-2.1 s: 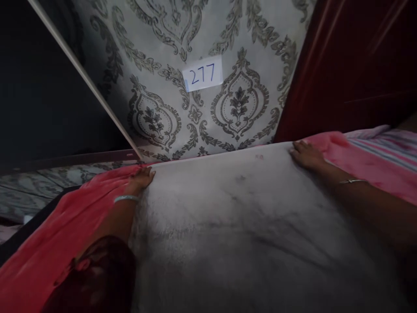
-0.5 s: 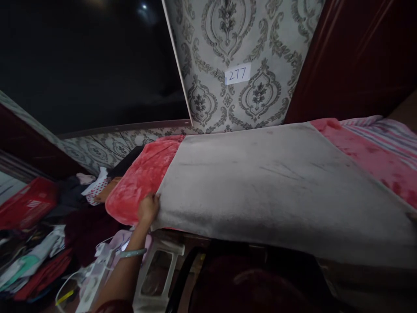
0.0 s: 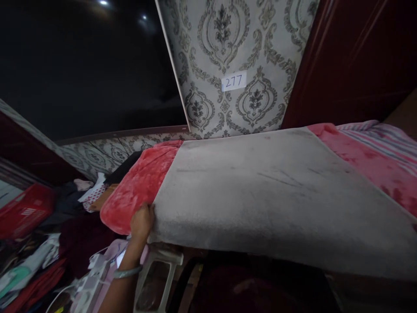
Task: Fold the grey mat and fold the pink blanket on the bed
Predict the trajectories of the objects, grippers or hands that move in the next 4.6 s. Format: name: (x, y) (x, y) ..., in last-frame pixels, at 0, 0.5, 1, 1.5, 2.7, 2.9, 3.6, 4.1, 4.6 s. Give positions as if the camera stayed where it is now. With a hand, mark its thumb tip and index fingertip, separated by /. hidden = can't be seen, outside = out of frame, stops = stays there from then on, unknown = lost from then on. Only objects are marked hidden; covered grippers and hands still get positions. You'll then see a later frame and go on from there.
left hand: (152, 205)/(150, 208) (227, 198)/(226, 181) (203, 198)/(200, 186) (178, 197)/(174, 191) (188, 194)/(184, 184) (187, 194)/(184, 185) (175, 199)/(166, 184) (171, 200)/(159, 185) (170, 197)/(161, 184)

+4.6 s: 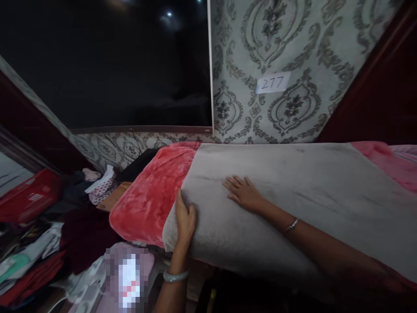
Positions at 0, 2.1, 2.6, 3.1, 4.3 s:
grey mat: (293, 197) (293, 197) (287, 196) (286, 195) (281, 197)
left hand: (189, 205)/(179, 189) (202, 185)/(195, 177) (188, 176)/(185, 169) (194, 177)/(195, 173) (191, 170)/(188, 170)
right hand: (228, 195)/(222, 183) outside unknown

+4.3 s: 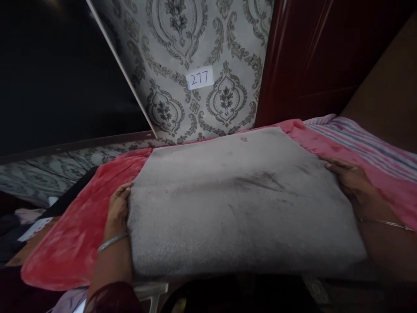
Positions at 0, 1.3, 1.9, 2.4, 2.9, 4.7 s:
grey mat: (228, 190) (218, 189) (236, 189) (236, 188) (228, 194) (231, 210)
right hand: (321, 165)/(318, 159) (299, 169)/(292, 161) (287, 177)/(282, 172) (289, 175)/(284, 174) (297, 166)/(291, 166) unknown

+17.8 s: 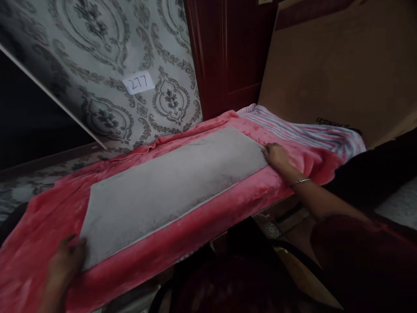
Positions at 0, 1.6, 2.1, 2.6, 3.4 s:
grey mat: (179, 184) (198, 174) (190, 179) (176, 182) (176, 182)
left hand: (80, 235)/(81, 236) (75, 265)/(79, 265) (76, 255)/(76, 264) unknown

